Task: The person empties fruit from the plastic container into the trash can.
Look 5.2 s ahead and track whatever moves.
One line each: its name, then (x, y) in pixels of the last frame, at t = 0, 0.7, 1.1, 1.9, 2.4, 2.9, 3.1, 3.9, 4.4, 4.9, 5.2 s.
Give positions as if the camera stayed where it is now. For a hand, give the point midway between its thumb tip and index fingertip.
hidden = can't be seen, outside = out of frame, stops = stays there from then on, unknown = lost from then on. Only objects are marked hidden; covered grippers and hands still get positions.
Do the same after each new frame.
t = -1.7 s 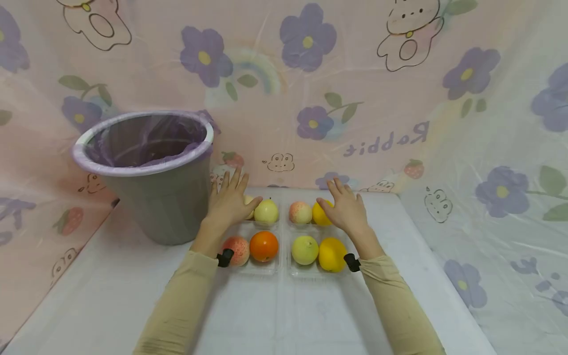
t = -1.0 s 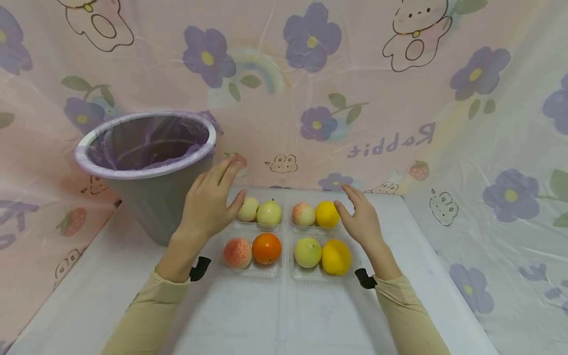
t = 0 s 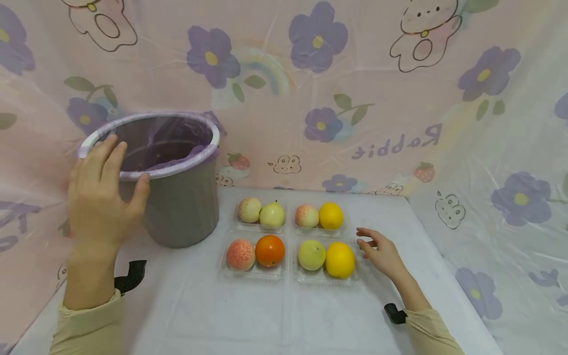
clear plastic container: (327, 264) (327, 264) (327, 264) (326, 267) (331, 268) (330, 262) (331, 256) (307, 199) (280, 162) (243, 125) (210, 114)
pale green pear: (311, 254) (311, 254) (311, 254) (312, 255) (315, 257) (315, 248) (316, 241) (289, 182) (260, 146) (221, 110) (192, 102)
yellow lemon: (340, 260) (340, 260) (340, 260) (340, 264) (344, 265) (344, 261) (344, 255) (318, 196) (291, 161) (255, 125) (223, 116)
left hand: (133, 159) (116, 158) stops
right hand: (360, 235) (352, 242) (350, 243) (352, 245) (358, 245) (363, 246) (364, 239) (340, 173) (315, 137) (282, 100) (251, 89)

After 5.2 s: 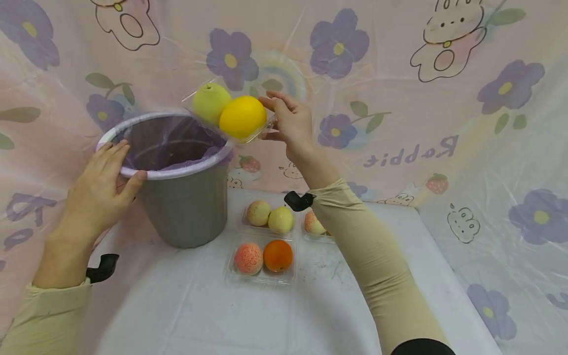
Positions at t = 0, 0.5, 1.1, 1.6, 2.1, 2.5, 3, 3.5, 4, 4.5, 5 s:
clear plastic container: (229, 116) (191, 121) (180, 139) (182, 144) (183, 137) (185, 135) (193, 118) (237, 106) (306, 142) (336, 207) (338, 244)
pale green pear: (211, 104) (175, 105) (166, 129) (170, 138) hidden hidden hidden hidden hidden hidden hidden
yellow lemon: (242, 118) (201, 121) (190, 141) (191, 145) hidden hidden hidden hidden hidden hidden hidden
right hand: (271, 92) (227, 91) (200, 107) (190, 117) (185, 117) (189, 112) (213, 90) (275, 102) (346, 142) (374, 187) (366, 225)

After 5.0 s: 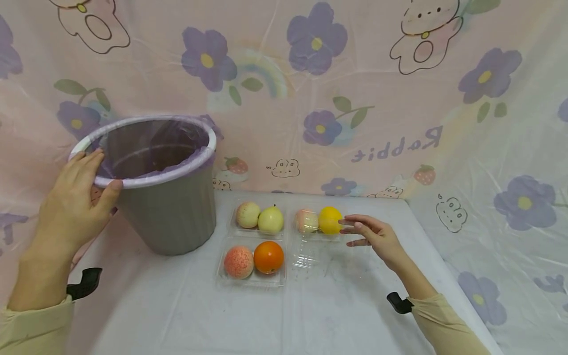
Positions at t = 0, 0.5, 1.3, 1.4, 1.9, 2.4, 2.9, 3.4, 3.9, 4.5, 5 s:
clear plastic container: (327, 243) (332, 262) (329, 270) stops
right hand: (354, 222) (353, 238) (345, 244) (344, 245) (347, 245) (360, 228) (359, 205) (348, 204) (342, 205) stops

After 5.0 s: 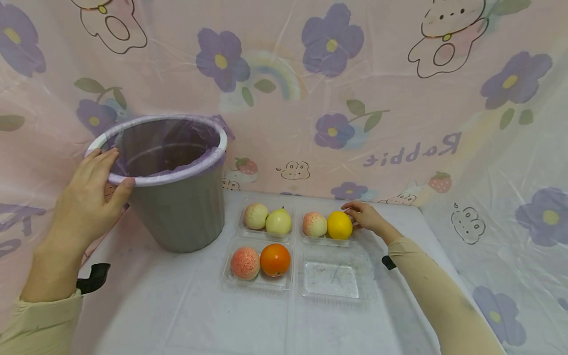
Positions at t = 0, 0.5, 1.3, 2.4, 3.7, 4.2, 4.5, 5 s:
clear plastic container: (328, 230) (328, 230) (331, 229) (327, 209) (274, 150) (237, 124) (208, 119) (181, 121)
pale pink peach: (315, 225) (315, 225) (317, 224) (310, 202) (251, 137) (214, 112) (188, 108) (162, 105)
yellow lemon: (340, 225) (340, 226) (344, 225) (340, 207) (288, 147) (252, 124) (225, 120) (194, 123)
right hand: (348, 210) (348, 210) (353, 207) (357, 186) (314, 119) (280, 96) (256, 90) (225, 91)

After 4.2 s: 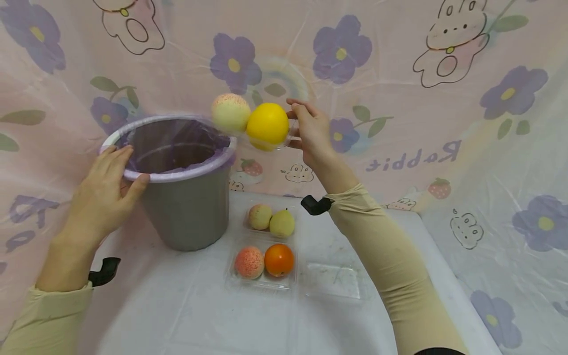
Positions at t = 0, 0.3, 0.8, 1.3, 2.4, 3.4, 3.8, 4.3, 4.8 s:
clear plastic container: (252, 125) (225, 119) (200, 120) (183, 138) (187, 146) (185, 129) (196, 115) (221, 113) (271, 131)
pale pink peach: (231, 113) (206, 109) (182, 105) (165, 123) hidden hidden hidden hidden hidden
yellow lemon: (267, 125) (242, 121) (212, 122) (194, 137) hidden hidden hidden hidden hidden
right hand: (292, 100) (269, 93) (240, 94) (215, 104) (199, 121) (216, 97) (232, 96) (271, 102) (316, 116)

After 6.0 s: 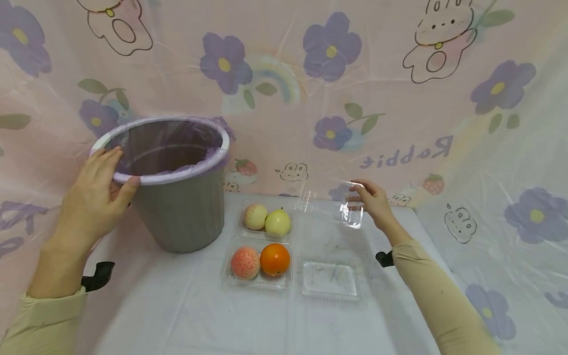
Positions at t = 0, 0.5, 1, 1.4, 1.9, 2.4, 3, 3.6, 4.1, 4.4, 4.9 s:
clear plastic container: (330, 204) (334, 221) (332, 224) (329, 225) (327, 226) (322, 229) stops
right hand: (357, 184) (361, 201) (353, 205) (349, 207) (347, 209) (351, 207) (355, 198) (320, 197) (296, 199) (289, 201) (283, 205)

